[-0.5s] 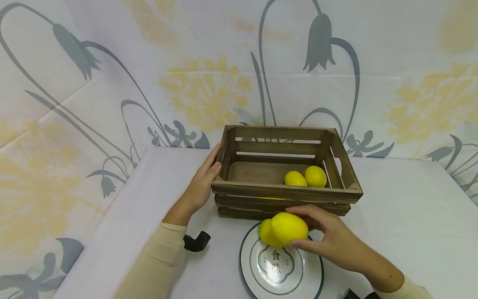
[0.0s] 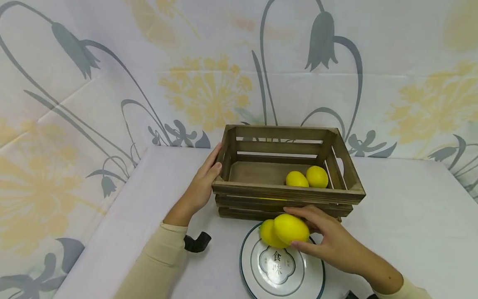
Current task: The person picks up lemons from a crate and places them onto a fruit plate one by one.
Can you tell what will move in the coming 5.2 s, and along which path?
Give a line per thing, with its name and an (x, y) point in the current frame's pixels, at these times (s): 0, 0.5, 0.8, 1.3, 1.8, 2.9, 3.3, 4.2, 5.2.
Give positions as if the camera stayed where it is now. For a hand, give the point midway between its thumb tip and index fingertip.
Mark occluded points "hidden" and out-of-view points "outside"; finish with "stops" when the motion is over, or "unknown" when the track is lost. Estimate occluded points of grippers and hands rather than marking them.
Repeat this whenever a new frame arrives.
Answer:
right hand: (288, 226) (286, 226) (289, 226) (290, 232) (288, 234) (285, 235) (285, 234) (293, 232) (308, 237)

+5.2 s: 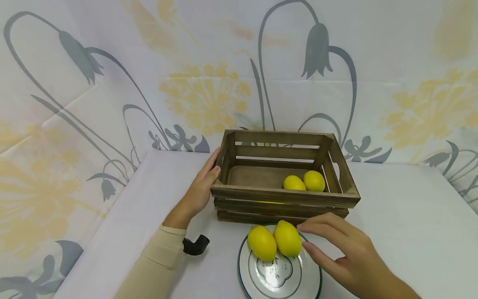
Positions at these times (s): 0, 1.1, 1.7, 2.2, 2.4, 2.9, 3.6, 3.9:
right hand: (303, 238) (322, 217) (314, 171) (307, 143) (300, 137) (285, 136) (275, 146) (272, 150)

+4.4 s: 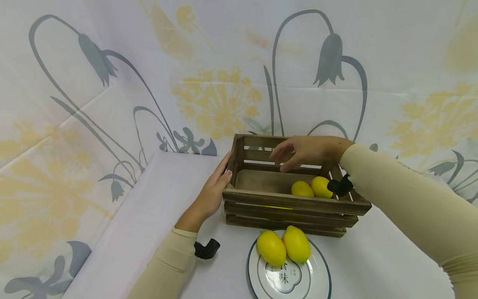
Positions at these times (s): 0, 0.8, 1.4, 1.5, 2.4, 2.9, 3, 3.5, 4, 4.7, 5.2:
yellow lemon: (279, 208) (279, 208) (279, 208) (279, 208) (279, 208) (274, 206) (274, 206) (275, 205) (275, 192) (277, 178) (277, 166)

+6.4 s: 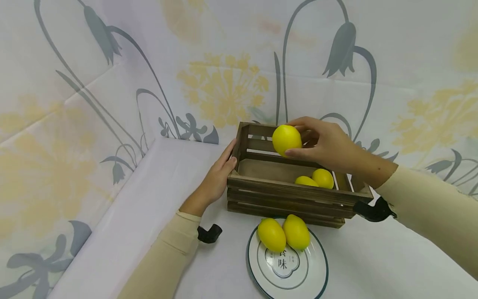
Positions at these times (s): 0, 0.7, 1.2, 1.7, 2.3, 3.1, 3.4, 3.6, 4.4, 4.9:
yellow lemon: (287, 140) (293, 149) (295, 165) (297, 178) (296, 192) (297, 210) (297, 216) (296, 219) (289, 237) (283, 248)
right hand: (286, 142) (293, 150) (297, 166) (297, 177) (296, 191) (298, 208) (298, 213) (297, 215) (288, 232) (281, 243)

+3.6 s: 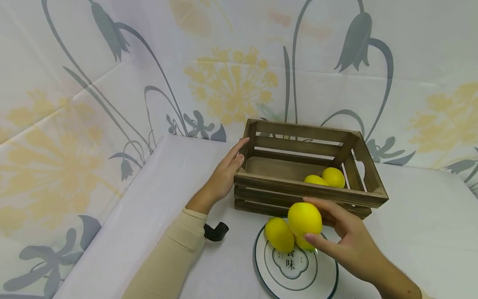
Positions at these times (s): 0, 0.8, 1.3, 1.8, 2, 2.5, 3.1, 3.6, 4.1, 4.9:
yellow lemon: (305, 220) (297, 239) (291, 250) (287, 259) (284, 264) (283, 269) (282, 271) (280, 274) (276, 266) (280, 264)
right hand: (305, 216) (296, 233) (288, 244) (283, 254) (280, 261) (278, 267) (276, 268) (275, 270) (276, 267) (289, 254)

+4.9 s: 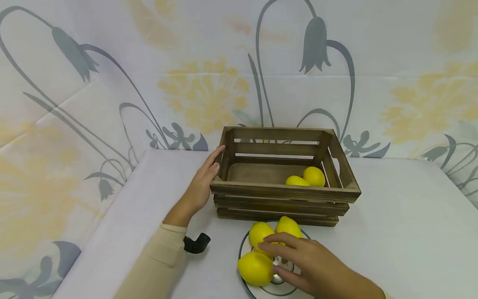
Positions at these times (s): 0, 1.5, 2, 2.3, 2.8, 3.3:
right hand: (266, 258) (308, 206) (317, 181) (314, 159) (307, 133) (295, 126)

